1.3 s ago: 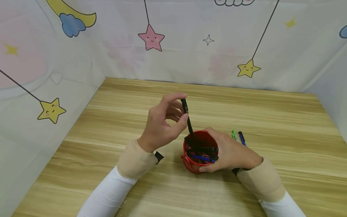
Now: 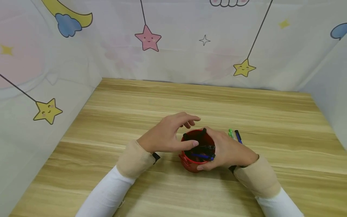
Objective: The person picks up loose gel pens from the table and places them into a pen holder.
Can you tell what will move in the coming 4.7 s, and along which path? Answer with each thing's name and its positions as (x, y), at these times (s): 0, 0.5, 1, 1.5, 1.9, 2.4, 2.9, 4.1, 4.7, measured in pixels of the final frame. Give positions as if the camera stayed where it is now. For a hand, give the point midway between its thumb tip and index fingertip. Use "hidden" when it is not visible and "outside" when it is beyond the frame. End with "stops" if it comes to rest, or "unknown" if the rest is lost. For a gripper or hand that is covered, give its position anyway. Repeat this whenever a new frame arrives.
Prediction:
left hand: (195, 131) (196, 137) (198, 144) (199, 149) (198, 149) (199, 149) (200, 148) (197, 149) (197, 151)
right hand: (192, 151) (192, 152) (192, 152) (193, 153) (193, 153) (196, 152) (202, 146) (211, 139) (215, 137)

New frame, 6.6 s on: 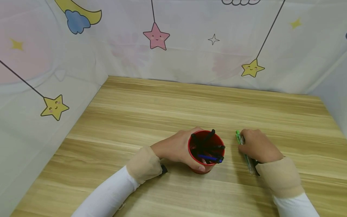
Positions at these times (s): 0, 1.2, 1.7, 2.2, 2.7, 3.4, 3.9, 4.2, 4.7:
green gel pen: (245, 153) (244, 151) (243, 150) (242, 149) (242, 146) (241, 144) (241, 143) stops
right hand: (238, 144) (236, 139) (235, 137) (235, 135) (233, 132) (233, 131) (232, 130) stops

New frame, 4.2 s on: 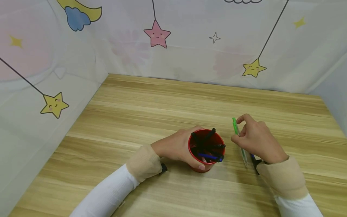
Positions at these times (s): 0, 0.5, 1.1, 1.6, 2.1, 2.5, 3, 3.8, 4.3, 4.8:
green gel pen: (240, 142) (239, 141) (238, 137) (238, 135) (238, 129) (239, 125) (244, 119) (248, 117) (246, 120) (238, 125)
right hand: (232, 130) (231, 128) (232, 126) (233, 124) (235, 120) (238, 116) (243, 110) (250, 108) (249, 111) (237, 120)

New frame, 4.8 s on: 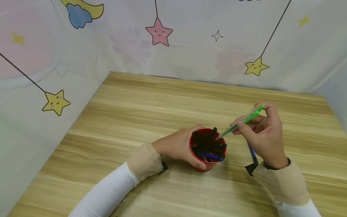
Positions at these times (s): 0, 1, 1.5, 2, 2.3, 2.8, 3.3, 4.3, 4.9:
green gel pen: (240, 124) (209, 139) stops
right hand: (240, 118) (228, 125) stops

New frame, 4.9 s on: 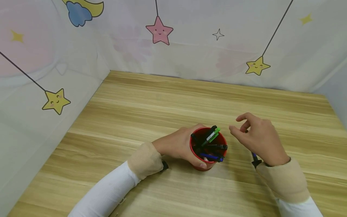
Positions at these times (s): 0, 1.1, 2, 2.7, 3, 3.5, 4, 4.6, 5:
right hand: (229, 124) (234, 128) (240, 133) (242, 136) (241, 138) (241, 138) (242, 137) (241, 136) (241, 133)

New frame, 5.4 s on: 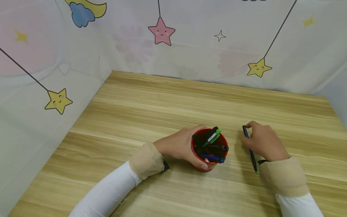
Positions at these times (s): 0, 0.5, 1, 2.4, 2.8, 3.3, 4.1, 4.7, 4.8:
blue gel pen with black ends: (250, 149) (250, 146) (250, 143) (247, 133) (246, 131) (246, 129) (246, 126) stops
right hand: (241, 132) (242, 130) (242, 126) (243, 117) (244, 115) (244, 113) (247, 111) stops

